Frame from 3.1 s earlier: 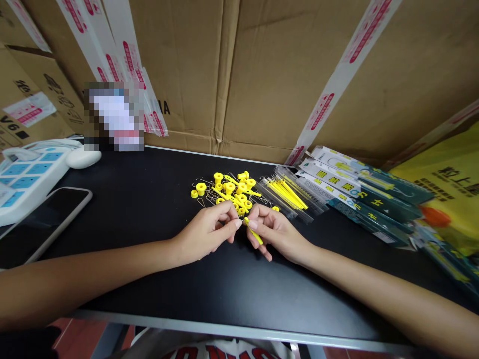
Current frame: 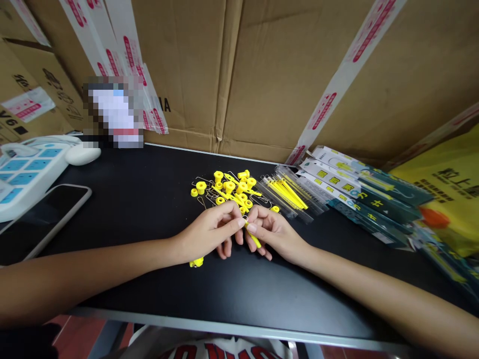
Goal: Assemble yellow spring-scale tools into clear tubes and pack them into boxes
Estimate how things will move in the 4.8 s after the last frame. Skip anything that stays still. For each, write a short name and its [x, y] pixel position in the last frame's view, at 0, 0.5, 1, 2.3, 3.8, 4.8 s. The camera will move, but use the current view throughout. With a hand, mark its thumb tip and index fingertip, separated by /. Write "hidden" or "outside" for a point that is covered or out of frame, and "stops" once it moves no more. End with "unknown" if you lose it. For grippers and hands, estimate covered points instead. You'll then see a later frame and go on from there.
yellow scale rod with spring and hook: [213, 247] [213, 248] [213, 249] [224, 239] [219, 245] [226, 234]
short yellow adjusting stem: [253, 235] [250, 226] [255, 226] [241, 199] [261, 207] [278, 197]
clear plastic tube: hidden hidden hidden [301, 183] [274, 192] [287, 191]
left hand: [247, 220]/[239, 228] [246, 223]/[239, 232] [249, 225]/[238, 243] [241, 206]/[241, 209] [254, 223]/[228, 216] [246, 226]/[236, 235]
right hand: [246, 227]/[250, 228] [243, 232]/[254, 230] [256, 226]/[261, 231] [296, 187]/[305, 185] [269, 202]/[265, 197] [273, 202]/[267, 196]

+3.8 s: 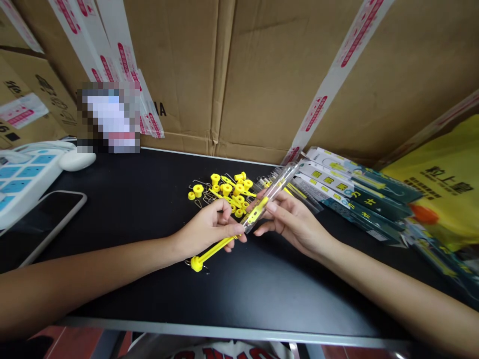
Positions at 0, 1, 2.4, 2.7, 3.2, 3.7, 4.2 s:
yellow scale rod with spring and hook: [217, 248] [224, 237] [264, 203] [265, 210] stops
short yellow adjusting stem: [258, 209] [274, 199] [316, 168] [312, 173] [310, 176] [319, 175] [326, 177]
clear plastic tube: [270, 194] [283, 193] [329, 161] [318, 167] [315, 171] [319, 176] [294, 197]
left hand: [251, 226]/[226, 219] [244, 228]/[234, 238] [244, 221]/[236, 228] [250, 227]/[237, 233] [248, 233]/[238, 230] [243, 225]/[240, 237] [240, 228]/[234, 239]
right hand: [266, 205]/[262, 199] [270, 204]/[264, 198] [292, 183]/[295, 174] [284, 192]/[285, 183] [284, 193]/[285, 185] [284, 202]/[284, 189] [268, 215]/[263, 207]

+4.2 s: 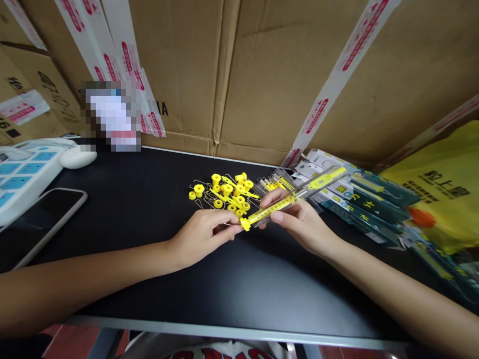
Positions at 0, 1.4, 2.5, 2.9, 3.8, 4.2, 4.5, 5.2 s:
yellow scale rod with spring and hook: [268, 211] [267, 214] [265, 224] [265, 214] [220, 177] [193, 184] [195, 191] [196, 194]
short yellow adjusting stem: [327, 178] [323, 190] [320, 205] [321, 197] [273, 159] [246, 175] [248, 191] [248, 195]
clear plastic tube: [295, 197] [288, 205] [287, 217] [286, 208] [240, 170] [214, 180] [215, 190] [216, 193]
left hand: [241, 228]/[235, 238] [237, 227]/[232, 230] [237, 236]/[236, 240] [240, 226]/[240, 220] [208, 177]/[203, 193] [179, 178]/[173, 197] [182, 183]/[174, 200] [185, 187]/[177, 203]
right hand: [269, 215]/[264, 207] [262, 217]/[263, 212] [255, 231]/[261, 226] [255, 220]/[257, 216] [269, 198]/[265, 197] [248, 206]/[247, 203] [256, 196]/[264, 195] [259, 204]/[267, 196]

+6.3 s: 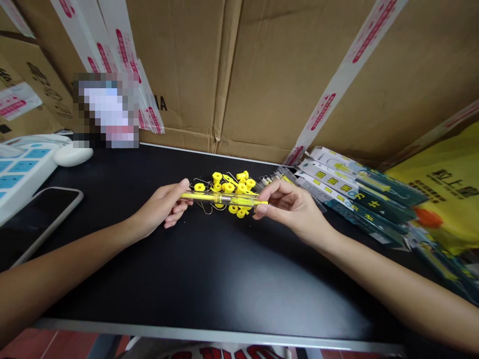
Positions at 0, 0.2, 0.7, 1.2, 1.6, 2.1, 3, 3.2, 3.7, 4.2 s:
yellow scale rod with spring and hook: [197, 196] [197, 196] [187, 182] [190, 188] [189, 189] [190, 190] [193, 192] [193, 192] [194, 192] [196, 194]
short yellow adjusting stem: [249, 201] [249, 201] [238, 175] [242, 180] [242, 183] [244, 185] [243, 188] [243, 188] [244, 189] [243, 195]
clear plastic tube: [219, 197] [219, 197] [207, 178] [210, 184] [211, 185] [214, 186] [216, 189] [216, 190] [218, 189] [219, 193]
yellow flanged tube cap: hidden hidden hidden [261, 180] [270, 179] [271, 182] [266, 185] [267, 184] [264, 188] [262, 193]
left hand: [191, 180]/[189, 203] [191, 179]/[188, 203] [178, 172]/[182, 192] [186, 179]/[184, 200] [185, 178]/[184, 199] [185, 179]/[184, 200] [188, 179]/[188, 203] stops
right hand: [256, 210]/[263, 202] [257, 212]/[261, 193] [269, 182]/[269, 178] [253, 187]/[246, 183] [273, 186]/[274, 174] [270, 193]/[274, 178] [266, 196]/[270, 181] [266, 195]/[270, 180] [267, 187]/[267, 189] [263, 186]/[267, 200]

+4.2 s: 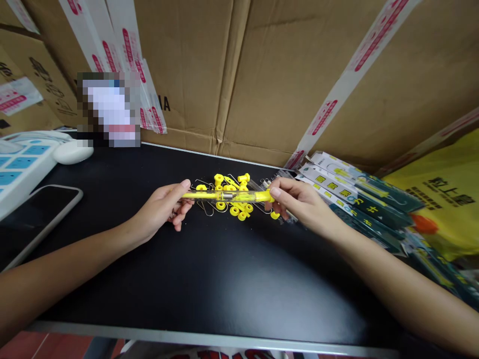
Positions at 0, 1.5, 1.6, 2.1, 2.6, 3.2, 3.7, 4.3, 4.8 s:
yellow scale rod with spring and hook: [199, 195] [197, 196] [197, 196] [200, 199] [200, 197] [202, 196] [200, 196] [209, 197] [207, 195]
short yellow adjusting stem: [246, 197] [245, 198] [245, 198] [246, 202] [247, 199] [248, 196] [250, 195] [257, 189] [255, 188]
yellow flanged tube cap: [265, 196] [261, 198] [261, 198] [257, 202] [259, 199] [262, 194] [263, 194] [269, 187] [270, 186]
left hand: [194, 180]/[190, 203] [193, 181]/[188, 203] [193, 181]/[188, 203] [197, 184]/[191, 205] [196, 183]/[194, 204] [198, 186]/[194, 205] [194, 184]/[201, 196] [204, 198]/[204, 207] [206, 197]/[201, 201]
right hand: [267, 189]/[270, 203] [260, 211]/[266, 194] [260, 210]/[265, 194] [256, 204]/[260, 203] [265, 194]/[263, 199] [262, 208]/[267, 192] [264, 205]/[270, 192] [267, 194]/[270, 184] [272, 195]/[270, 181]

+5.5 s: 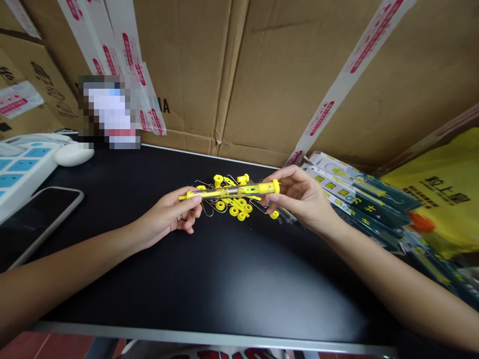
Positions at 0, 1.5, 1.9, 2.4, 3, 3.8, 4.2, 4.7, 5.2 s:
short yellow adjusting stem: [254, 189] [251, 201] [246, 190] [247, 192] [247, 195] stops
yellow flanged tube cap: [270, 187] [265, 203] [259, 190] [261, 193] [259, 196] stops
small round yellow nut: [275, 214] [275, 214] [275, 214] [270, 202] [272, 196] stops
left hand: [205, 198]/[203, 200] [203, 191]/[194, 201] [196, 186]/[188, 198] [197, 186]/[189, 198] [201, 188]/[191, 199] stops
right hand: [269, 198]/[271, 183] [255, 217]/[260, 197] [282, 208]/[281, 204] [270, 207]/[272, 205] [269, 205]/[272, 196] [266, 198]/[275, 204] [267, 198]/[271, 206] [267, 197]/[271, 207] [272, 191]/[274, 214]

